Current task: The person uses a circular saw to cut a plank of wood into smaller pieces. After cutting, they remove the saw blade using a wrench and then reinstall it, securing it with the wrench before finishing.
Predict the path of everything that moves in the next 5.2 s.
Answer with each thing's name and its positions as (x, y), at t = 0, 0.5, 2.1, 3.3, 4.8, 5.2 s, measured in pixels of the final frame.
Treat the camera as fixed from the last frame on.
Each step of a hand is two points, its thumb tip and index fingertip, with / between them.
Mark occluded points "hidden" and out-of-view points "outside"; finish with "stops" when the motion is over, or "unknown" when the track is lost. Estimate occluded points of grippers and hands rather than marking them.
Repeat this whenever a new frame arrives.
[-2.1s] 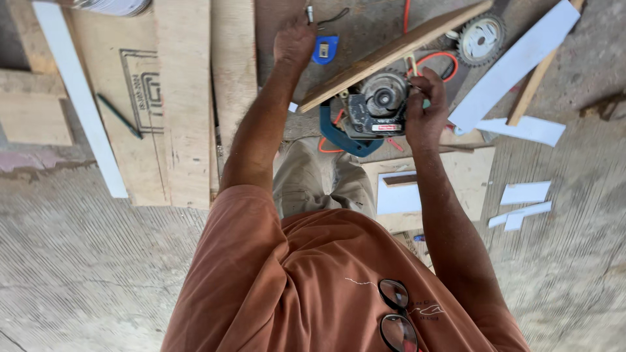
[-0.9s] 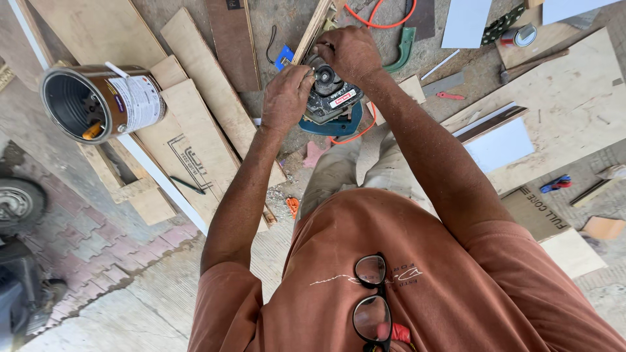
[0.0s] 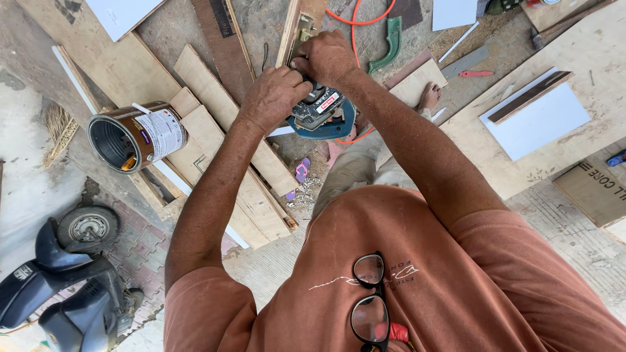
circular saw with attached plywood board: (319, 103) (321, 104) (314, 97) (325, 96) (334, 90) (333, 88)
metal T-handle wrench: hidden hidden (243, 52) (272, 40) stops
left hand: (300, 97)/(307, 91) (316, 88)/(303, 91) (256, 65)/(257, 64) unknown
right hand: (292, 63)/(304, 59) (290, 65)/(303, 63) (314, 45)/(317, 45) (337, 129)/(353, 97) (337, 36)/(334, 15) (333, 26)/(337, 10)

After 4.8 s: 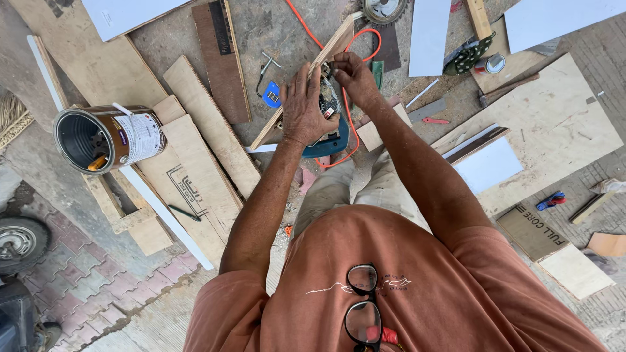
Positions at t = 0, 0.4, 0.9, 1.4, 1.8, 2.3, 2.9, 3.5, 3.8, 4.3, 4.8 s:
circular saw with attached plywood board: (326, 112) (326, 110) (326, 109) (327, 110) (320, 114) (313, 118) stops
long light plywood plank: (202, 176) (202, 176) (202, 176) (202, 176) (202, 176) (202, 176) (202, 176) (225, 189) (222, 181) (214, 241) (220, 243)
left hand: (337, 116)/(318, 57) (340, 115)/(320, 57) (342, 117)/(321, 60) (355, 113)/(328, 59) (376, 99)/(353, 39) (339, 174)/(324, 154) (293, 231)/(290, 228) (276, 203)/(235, 198) (283, 204)/(245, 198) (249, 242)/(247, 208) (250, 231)/(232, 210)
right hand: (328, 69)/(327, 52) (325, 60)/(330, 48) (343, 53)/(336, 56) (348, 62)/(334, 58) (354, 47)/(333, 50) (410, 150)/(417, 150) (416, 214)/(416, 210) (393, 211)/(392, 196) (349, 212)/(349, 194) (269, 211)/(275, 193) (253, 215)/(255, 198)

